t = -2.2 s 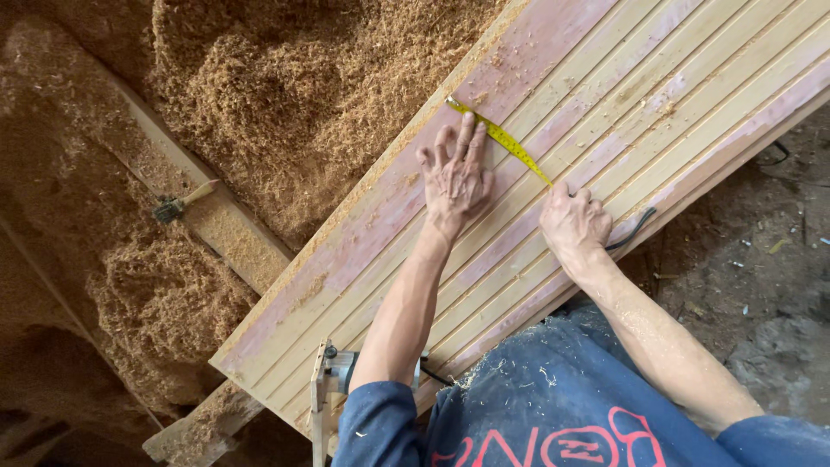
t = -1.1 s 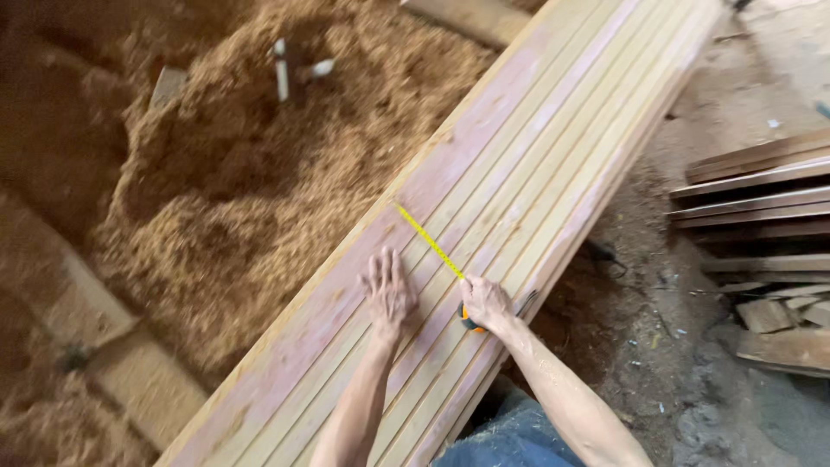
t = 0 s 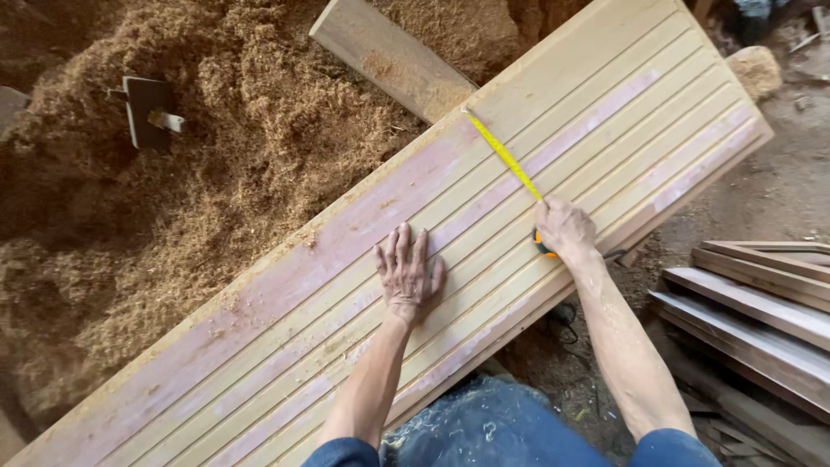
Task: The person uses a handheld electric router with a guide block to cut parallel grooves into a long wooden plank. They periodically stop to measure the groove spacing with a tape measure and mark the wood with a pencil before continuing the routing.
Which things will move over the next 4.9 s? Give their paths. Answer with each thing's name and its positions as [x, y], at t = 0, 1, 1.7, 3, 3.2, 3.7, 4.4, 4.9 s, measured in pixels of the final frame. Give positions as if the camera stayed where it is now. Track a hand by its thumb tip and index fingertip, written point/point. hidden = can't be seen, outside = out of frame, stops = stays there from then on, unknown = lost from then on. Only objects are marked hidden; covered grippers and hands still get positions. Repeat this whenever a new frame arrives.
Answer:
orange and black tape measure: [547, 240] [548, 229] [560, 234] [697, 144] [691, 135] [689, 125] [697, 115] [592, 198]
left hand: [440, 262]/[422, 231] [440, 257]/[422, 228] [444, 256]/[427, 225] [577, 151]/[564, 121] [577, 150]/[564, 120] [576, 152]/[562, 122] [579, 147]/[564, 118] [557, 152]/[544, 133]
right hand: [541, 204]/[545, 210] [541, 224]/[549, 218] [568, 195]/[568, 209] [699, 107]/[700, 117] [694, 95]/[693, 109] [686, 101]/[689, 111] [696, 92]/[694, 103] [589, 151]/[581, 155]

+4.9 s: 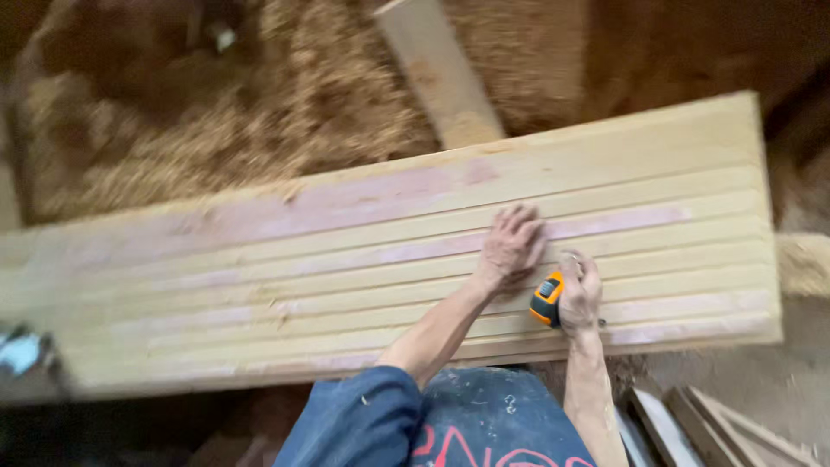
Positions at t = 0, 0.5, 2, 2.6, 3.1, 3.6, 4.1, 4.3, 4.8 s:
orange and black tape measure: [549, 300] [411, 337] [177, 360] [208, 312] [205, 313] [203, 319] [203, 312] [207, 305] [208, 299]
left hand: [542, 241]/[540, 216] [388, 309]/[397, 295] [163, 339]/[184, 328] [166, 284]/[185, 297] [168, 284]/[187, 300] [168, 291]/[185, 308] [174, 285]/[180, 310] [171, 279]/[181, 301] [163, 272]/[178, 292]
right hand: [569, 257]/[565, 255] [407, 290]/[396, 295] [161, 315]/[174, 323] [170, 194]/[181, 196] [172, 196]/[181, 199] [171, 201]/[180, 204] [169, 194]/[177, 200] [173, 186]/[183, 191] [173, 178]/[187, 182]

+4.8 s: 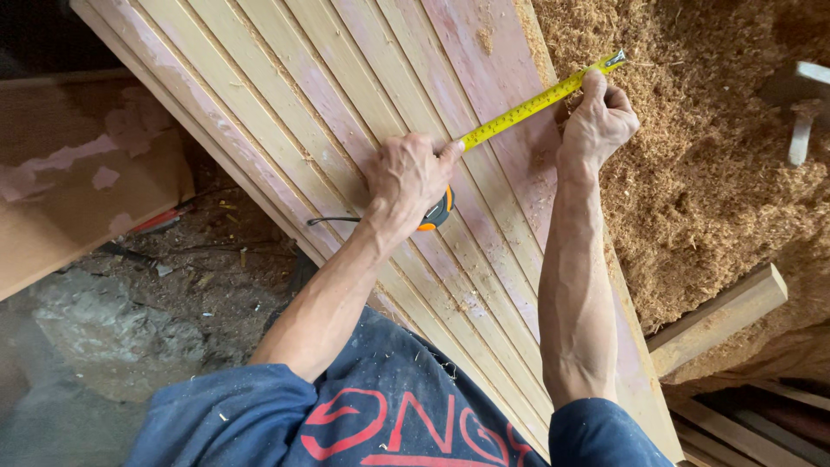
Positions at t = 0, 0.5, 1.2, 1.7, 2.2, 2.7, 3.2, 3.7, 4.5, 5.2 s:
orange and black tape measure: [433, 209] [433, 208] [435, 208] [434, 208] [400, 231] [401, 228] [409, 223] [412, 221] [410, 219] [327, 274]
left hand: [460, 146]/[428, 168] [457, 145]/[429, 170] [457, 145]/[426, 169] [455, 147]/[427, 172] [423, 168]/[402, 181] [422, 167]/[393, 187] [428, 162]/[398, 188] [431, 159]/[402, 187] [436, 168]/[402, 185] [353, 240]/[328, 224]
right hand: [596, 71]/[584, 86] [595, 70]/[583, 87] [595, 70]/[585, 84] [597, 72]/[584, 87] [554, 92]/[549, 106] [554, 90]/[550, 105] [566, 84]/[560, 104] [568, 82]/[563, 99] [571, 84]/[563, 98] [372, 236]/[363, 228]

